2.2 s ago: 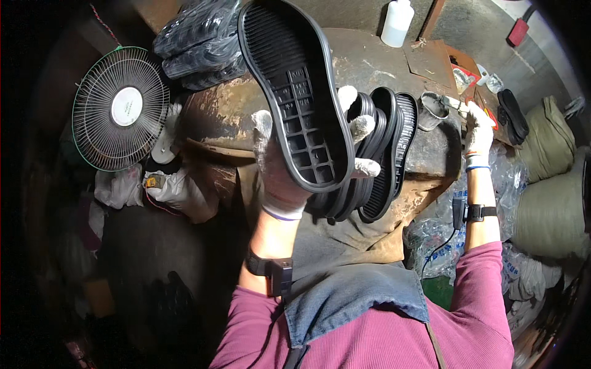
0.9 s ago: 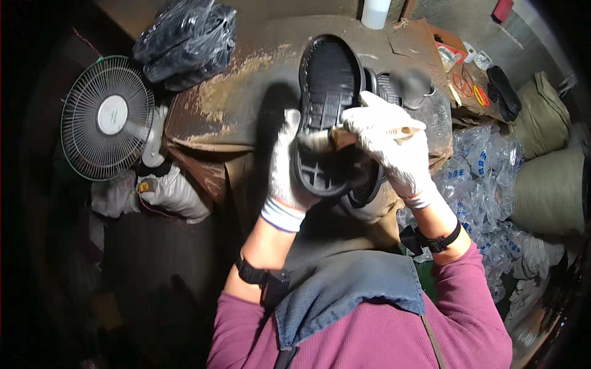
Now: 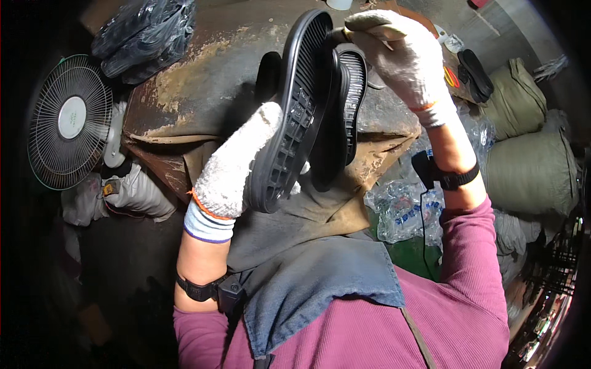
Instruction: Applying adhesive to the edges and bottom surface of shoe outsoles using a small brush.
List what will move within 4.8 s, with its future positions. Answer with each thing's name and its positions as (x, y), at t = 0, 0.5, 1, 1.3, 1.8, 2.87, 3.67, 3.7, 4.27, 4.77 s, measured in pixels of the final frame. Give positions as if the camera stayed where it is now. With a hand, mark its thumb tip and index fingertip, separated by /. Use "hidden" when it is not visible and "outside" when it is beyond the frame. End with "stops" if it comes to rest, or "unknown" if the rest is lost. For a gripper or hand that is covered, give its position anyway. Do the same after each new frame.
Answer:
small wooden-handled brush: (356, 34) (313, 33) (290, 84) (290, 65) (240, 171) (326, 70) (318, 63) (331, 65) (397, 65) (397, 62)
black rubber outsole: (295, 111) (288, 131) (266, 132) (269, 131) (233, 106) (258, 151) hidden hidden hidden hidden
black rubber outsole: (268, 77) (268, 77) (268, 77) (268, 77) (268, 77) (268, 77) (268, 77) (268, 77) (256, 120) (217, 96)
left hand: (248, 116)/(287, 115) (233, 123)/(295, 130) (224, 125)/(286, 126) (225, 126)/(279, 122) (203, 126)/(241, 101) (274, 182)/(276, 162) (168, 193)/(171, 175) (189, 176)/(194, 159) (234, 150)/(225, 137) (191, 133)/(252, 98)
right hand: (355, 41)/(352, 30) (314, 44)/(305, 32) (297, 93)/(288, 78) (300, 73)/(295, 63) (263, 181)/(242, 166) (321, 77)/(315, 67) (374, 116)/(368, 96) (377, 108)/(372, 89) (396, 60)/(396, 59) (406, 64)/(403, 55)

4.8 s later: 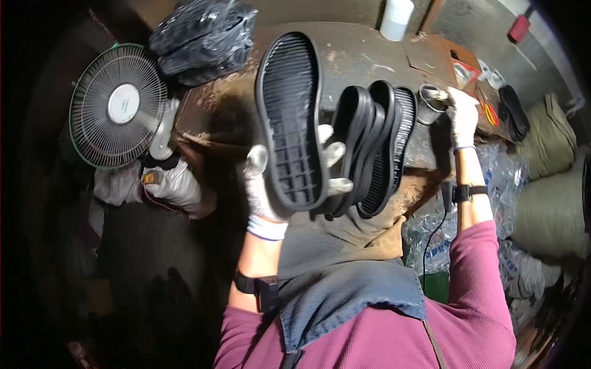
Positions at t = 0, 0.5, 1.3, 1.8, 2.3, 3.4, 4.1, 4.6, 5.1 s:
small wooden-handled brush: (441, 96) (399, 60) (344, 199) (407, 112) (385, 77) (306, 128) (298, 197) (345, 135) (367, 107)
black rubber outsole: (292, 122) (358, 132) (318, 134) (333, 146) (329, 160) (291, 164) (241, 165) (282, 171) (159, 273)
left hand: (255, 147)/(313, 122) (297, 131)/(348, 130) (279, 129)/(326, 130) (288, 162)/(298, 144) (276, 159)/(330, 164) (263, 154)/(315, 142) (217, 156)/(261, 132) (297, 180)/(300, 172) (164, 282)/(177, 256)
right hand: (450, 98)/(448, 89) (421, 72)/(415, 59) (356, 201)/(348, 185) (414, 110)/(413, 102) (382, 86)/(380, 77) (319, 138)/(311, 126) (318, 190)/(310, 173) (350, 134)/(343, 122) (391, 101)/(383, 92)

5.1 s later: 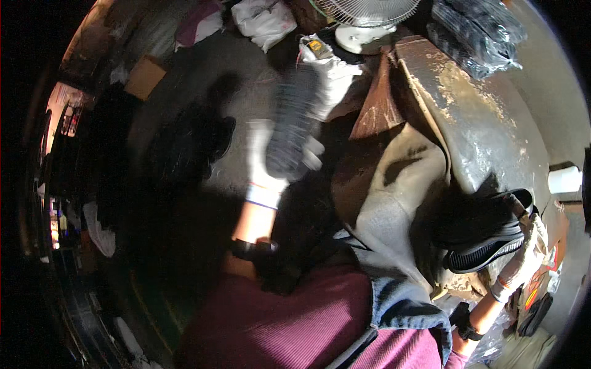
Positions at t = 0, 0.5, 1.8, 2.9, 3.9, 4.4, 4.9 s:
small wooden-handled brush: (522, 214) (546, 241) (528, 261) (555, 265) (525, 209) (491, 242) (551, 218)
black rubber outsole: (476, 214) (476, 214) (487, 170) (536, 164) (523, 223) (524, 200) (520, 219)
black rubber outsole: hidden (477, 224) (460, 186) (479, 169) stops
left hand: (255, 127)/(300, 125) (438, 187)/(447, 178) (470, 166)/(470, 170) (495, 124)/(517, 156) (495, 177)/(506, 219) (494, 152)/(507, 180) (493, 174)/(491, 192)
right hand: (534, 230)/(534, 219) (546, 261)/(551, 249) (529, 261)/(529, 264) (549, 274)/(554, 270) (529, 220)/(531, 210) (497, 249)/(503, 234) (551, 216)/(555, 208)

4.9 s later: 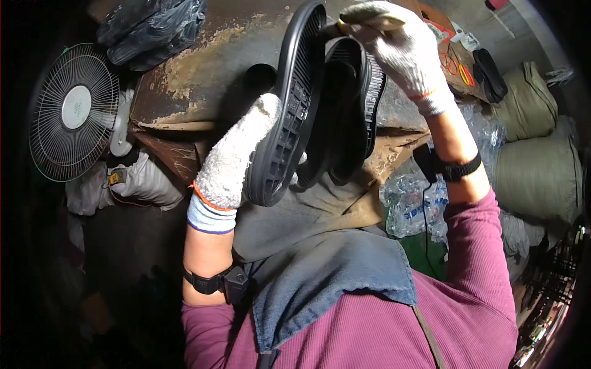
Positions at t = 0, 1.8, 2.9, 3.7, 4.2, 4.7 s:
small wooden-handled brush: (356, 28) (250, 143) hidden (324, 68) (434, 53) (417, 63)
black rubber outsole: (290, 106) (244, 109) (287, 123) hidden hidden hidden
black rubber outsole: (259, 81) (259, 81) (259, 81) (259, 81) (253, 127) (232, 108)
left hand: (241, 108)/(276, 106) (210, 123)/(254, 95) (286, 158)/(284, 137) (183, 209)/(172, 194) (264, 120)/(275, 115) (193, 97)/(198, 83)
right hand: (351, 27)/(346, 15) (269, 153)/(256, 138) (330, 81)/(325, 71) (361, 73)/(351, 53) (443, 53)/(439, 44) (417, 62)/(415, 63)

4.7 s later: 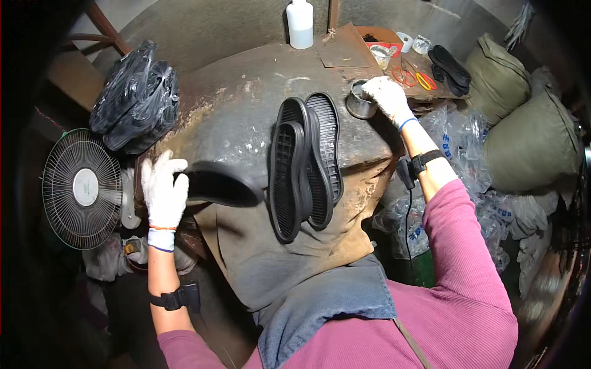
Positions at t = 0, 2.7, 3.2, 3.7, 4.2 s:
small wooden-handled brush: (367, 90) (281, 139) (236, 121) (234, 174) (222, 195)
black rubber outsole: (212, 184) (237, 199) (218, 206) stops
left hand: (179, 180)/(180, 168) (239, 203)/(263, 191) (203, 194)/(253, 178) (205, 205)/(237, 181) (259, 214)/(250, 184)
right hand: (366, 90)/(365, 91) (284, 134)/(276, 129) (242, 128)/(235, 120) (242, 177)/(230, 166) (237, 202)/(226, 194)

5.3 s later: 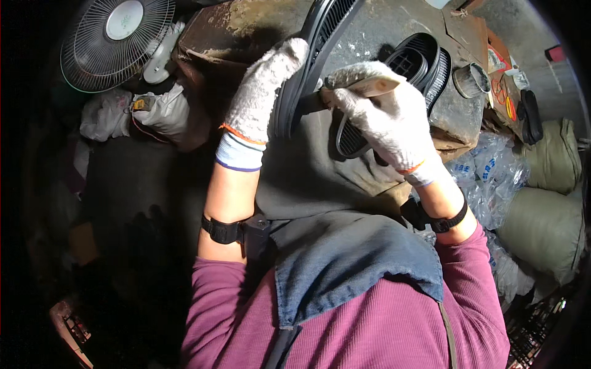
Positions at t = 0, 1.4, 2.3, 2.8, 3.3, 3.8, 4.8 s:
small wooden-handled brush: (346, 90) (298, 99) (278, 112) (365, 45) (394, 49) (497, 90) (482, 79)
black rubber outsole: (312, 57) (303, 73) (244, 65) (238, 144) hidden hidden hidden
black rubber outsole: (392, 78) (392, 78) (392, 78) (392, 78) (392, 78) (420, 95) (325, 49)
left hand: (298, 60)/(307, 55) (276, 83)/(307, 76) (197, 90)/(235, 68) (215, 158)/(235, 144) (256, 113)/(251, 102) (348, 98)/(350, 91) (270, 92)/(271, 78)
right hand: (336, 96)/(336, 84) (304, 118)/(297, 99) (278, 124)/(277, 102) (389, 42)/(379, 36) (440, 77)/(440, 61) (512, 107)/(509, 98) (482, 78)/(480, 77)

